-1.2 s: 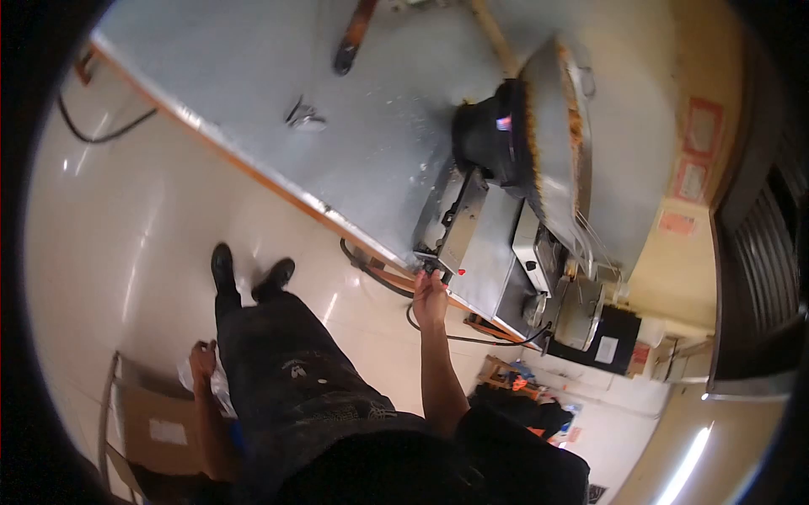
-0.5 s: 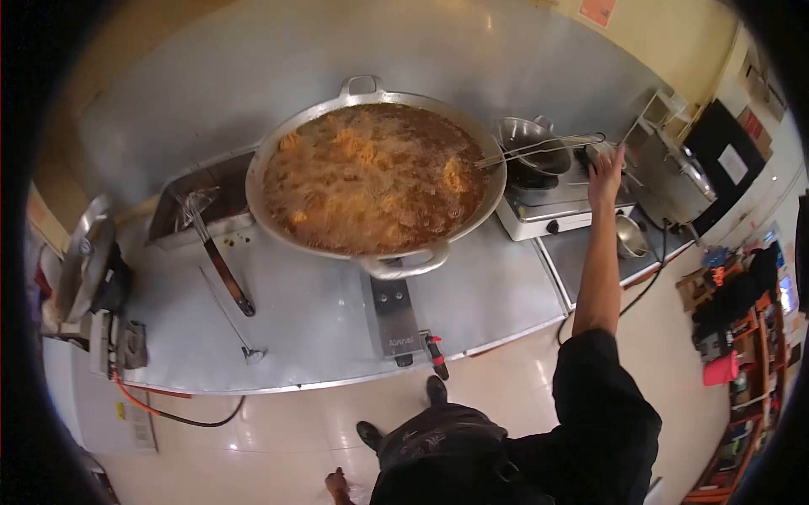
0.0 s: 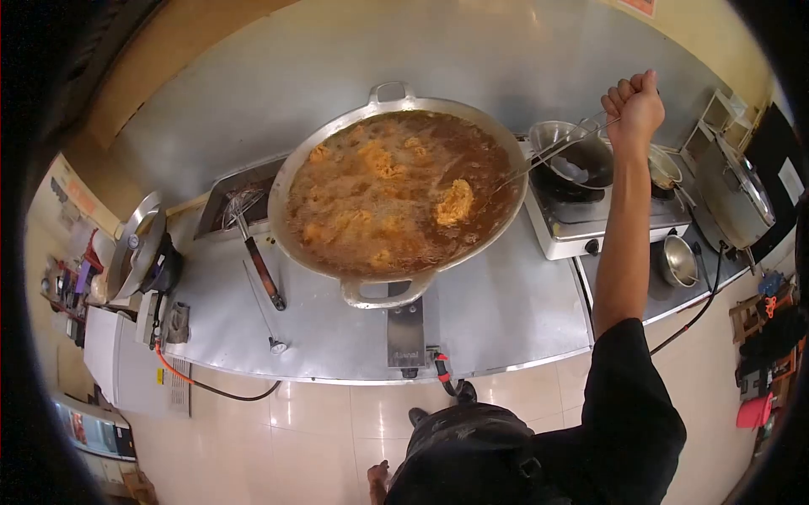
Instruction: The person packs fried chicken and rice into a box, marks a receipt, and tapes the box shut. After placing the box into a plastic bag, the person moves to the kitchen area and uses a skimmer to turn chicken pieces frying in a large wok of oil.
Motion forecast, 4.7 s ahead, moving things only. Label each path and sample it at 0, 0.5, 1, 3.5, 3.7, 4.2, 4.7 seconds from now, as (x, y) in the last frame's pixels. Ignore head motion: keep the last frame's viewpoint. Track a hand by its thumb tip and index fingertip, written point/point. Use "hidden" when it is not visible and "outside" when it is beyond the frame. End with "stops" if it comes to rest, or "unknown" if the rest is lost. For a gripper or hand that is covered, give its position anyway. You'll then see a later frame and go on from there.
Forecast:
long-handled wire skimmer: (537, 160) (498, 174) (515, 160) (515, 164) (507, 195) (493, 178) (517, 171)
crumpled clear plastic: (388, 484) (377, 471) hidden hidden hidden hidden hidden
left hand: (391, 461)/(389, 463) (376, 453)/(375, 457) (381, 450)/(380, 452) (368, 454)/(369, 458) (372, 454)/(372, 457) (381, 463)/(380, 466) (372, 446)/(373, 448)
right hand: (652, 77)/(636, 92) (635, 129)/(613, 141) (716, 92)/(694, 105) outside (668, 140)/(645, 161) (638, 164)/(611, 170) (726, 146)/(699, 154)

